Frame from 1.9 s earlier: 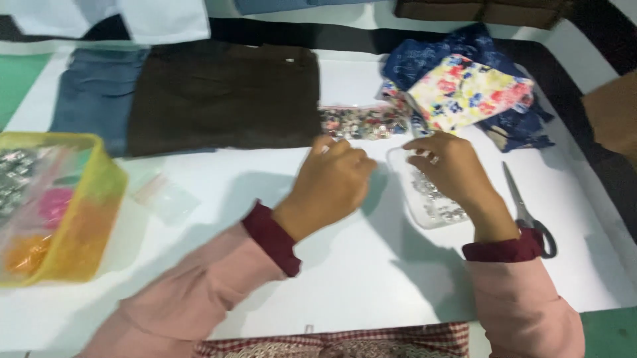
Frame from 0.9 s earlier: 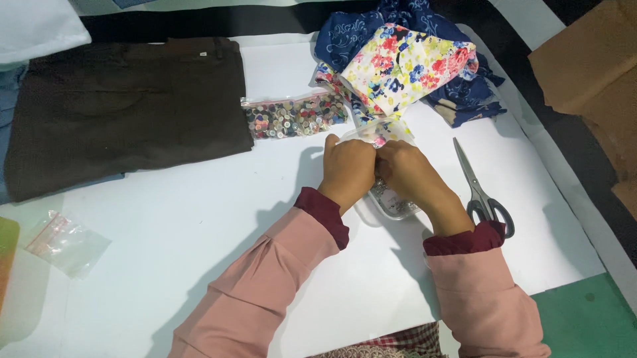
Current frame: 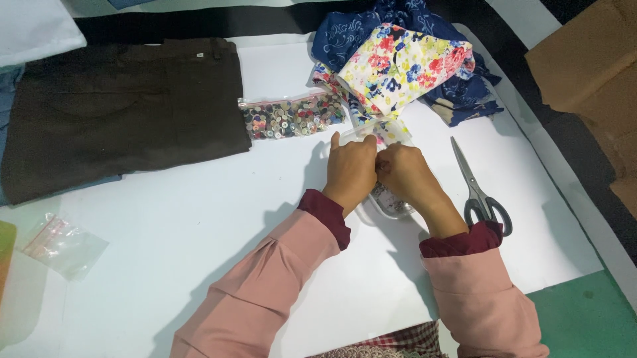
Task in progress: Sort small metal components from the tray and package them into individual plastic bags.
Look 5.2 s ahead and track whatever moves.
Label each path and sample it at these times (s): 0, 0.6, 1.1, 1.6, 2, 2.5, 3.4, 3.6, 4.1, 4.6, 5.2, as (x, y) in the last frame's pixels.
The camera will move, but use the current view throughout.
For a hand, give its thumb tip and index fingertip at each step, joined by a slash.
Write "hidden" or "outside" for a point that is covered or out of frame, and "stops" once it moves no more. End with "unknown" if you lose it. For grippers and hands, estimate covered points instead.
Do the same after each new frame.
bunch of small silver metal components: hidden (375, 149) (334, 147) (264, 183) (268, 189) (271, 189) (271, 189) (271, 189) (271, 189) (271, 189) (263, 192)
left hand: (364, 162)/(370, 159) (370, 154)/(372, 145) (327, 148)/(317, 137) (259, 193)/(251, 181) (256, 192)/(250, 183) (258, 176)/(258, 167) (359, 163)/(364, 167) (361, 161)/(364, 166) (363, 163)/(364, 167) (364, 150)/(363, 146) (252, 194)/(249, 191)
right hand: (378, 172)/(377, 164) (380, 156)/(380, 150) (344, 153)/(342, 144) (275, 188)/(269, 182) (280, 188)/(267, 178) (345, 140)/(334, 130) (375, 164)/(373, 152) (379, 162)/(375, 155) (384, 164)/(375, 157) (375, 152)/(379, 144) (277, 193)/(274, 185)

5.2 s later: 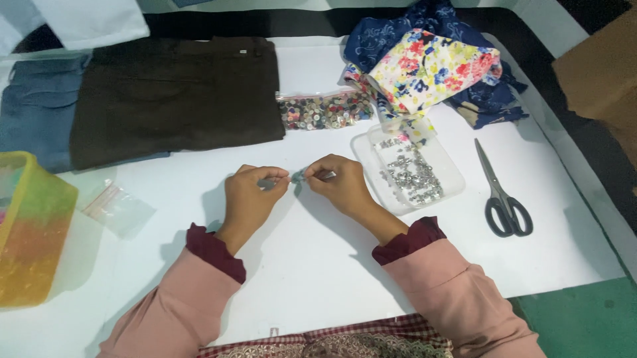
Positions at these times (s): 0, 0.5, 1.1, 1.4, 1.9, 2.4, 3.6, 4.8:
left hand: (287, 179)/(284, 176) (286, 179)/(290, 174) (294, 175)/(301, 164) (349, 188)/(358, 179) (387, 159)/(389, 159) (389, 154)/(392, 162) (337, 151)/(334, 144) (297, 166)/(305, 155)
right hand: (310, 180)/(307, 173) (310, 172)/(303, 168) (341, 150)/(329, 143) (417, 137)/(407, 135) (407, 163)/(398, 149) (413, 163)/(402, 156) (377, 145)/(379, 132) (336, 161)/(330, 151)

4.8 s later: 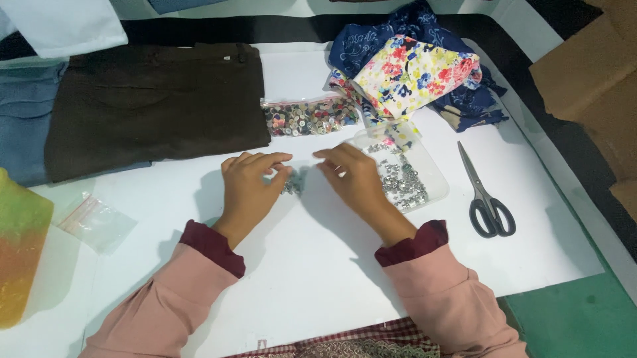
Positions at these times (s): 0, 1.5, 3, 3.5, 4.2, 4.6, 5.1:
left hand: (283, 171)/(291, 161) (377, 161)/(378, 168) (371, 149)/(373, 150) (373, 146)/(375, 147) (294, 160)/(295, 157) (280, 184)/(282, 181) (274, 180)/(280, 177)
right hand: (322, 166)/(315, 155) (392, 168)/(386, 159) (382, 167)/(375, 164) (378, 175)/(372, 167) (386, 143)/(388, 135) (302, 187)/(301, 179) (300, 177)/(293, 172)

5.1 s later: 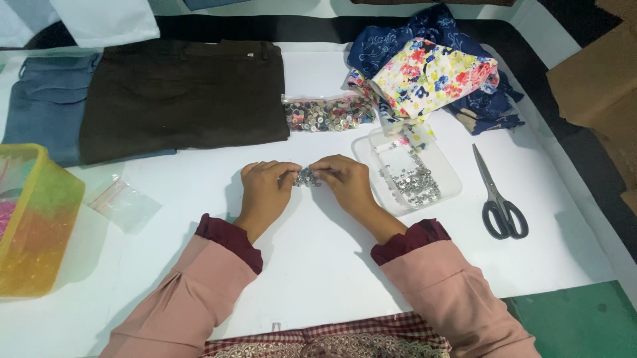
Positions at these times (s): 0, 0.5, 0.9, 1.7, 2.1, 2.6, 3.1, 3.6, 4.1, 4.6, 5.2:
small clear zip bag: (124, 205) (124, 205) (124, 205) (129, 210) (131, 214) (196, 195) (296, 168) (265, 161) (292, 171) (282, 163) (272, 163)
left hand: (292, 174)/(298, 170) (252, 174)/(261, 162) (126, 228)/(108, 191) (128, 240)/(107, 205) (119, 239)/(86, 201) (184, 225)/(176, 195) (283, 157)/(283, 154) (270, 152)/(262, 153) (302, 181)/(294, 157) (297, 172)/(280, 142) (290, 164)/(271, 138)
right hand: (317, 172)/(311, 166) (332, 162)/(323, 151) (250, 197)/(239, 200) (148, 222)/(150, 221) (141, 201)/(144, 198) (215, 168)/(215, 168) (293, 165)/(291, 166) (288, 155)/(283, 148) (298, 170)/(293, 162) (313, 157)/(309, 148) (320, 179)/(316, 171)

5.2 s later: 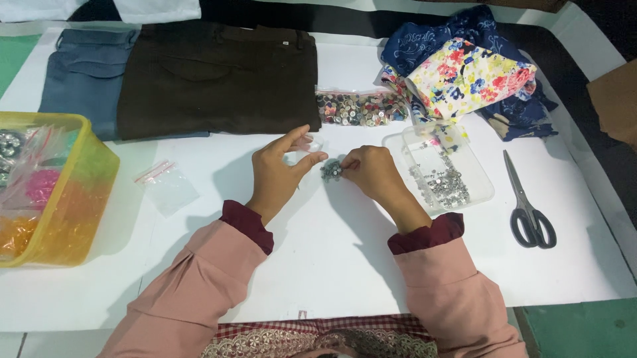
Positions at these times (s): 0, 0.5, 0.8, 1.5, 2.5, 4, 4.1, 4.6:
small clear zip bag: (307, 152) (310, 156) (315, 162) (311, 153) (314, 151) (290, 133) (296, 136) (312, 151)
left hand: (325, 155)/(308, 127) (332, 166)/(318, 131) (336, 172)/(327, 137) (329, 157)/(318, 128) (334, 160)/(317, 124) (301, 135)/(283, 107) (309, 140)/(291, 109) (332, 161)/(314, 121)
right hand: (348, 172)/(344, 164) (345, 163)/(344, 156) (333, 155)/(330, 147) (348, 170)/(344, 157) (344, 167)/(342, 161) (341, 173)/(334, 164) (342, 175)/(334, 166) (344, 169)/(341, 158)

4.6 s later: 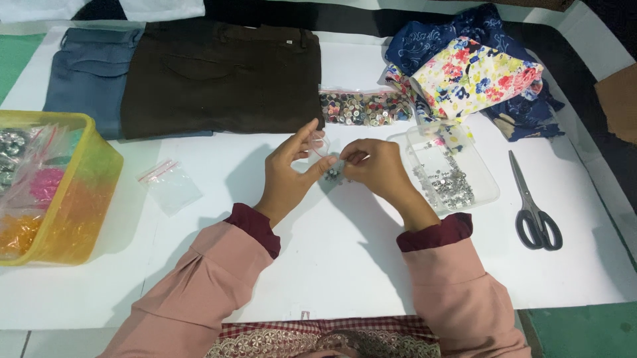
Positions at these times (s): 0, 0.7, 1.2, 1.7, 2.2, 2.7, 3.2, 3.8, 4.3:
small clear zip bag: (315, 150) (322, 165) (320, 162) (314, 149) (312, 147) (313, 151) (322, 164) (320, 162) (313, 146)
left hand: (334, 160)/(316, 120) (345, 173)/(333, 134) (342, 171)/(331, 132) (327, 153)/(316, 124) (324, 148)/(313, 122) (330, 156)/(315, 124) (342, 172)/(332, 135) (341, 167)/(331, 132) (324, 151)/(314, 120)
right hand: (346, 169)/(343, 158) (334, 161)/(331, 146) (334, 156)/(330, 141) (337, 163)/(332, 148) (333, 175)/(327, 167) (338, 164)/(335, 154) (337, 158)/(336, 147) (330, 151)/(327, 141) (346, 186)/(347, 165)

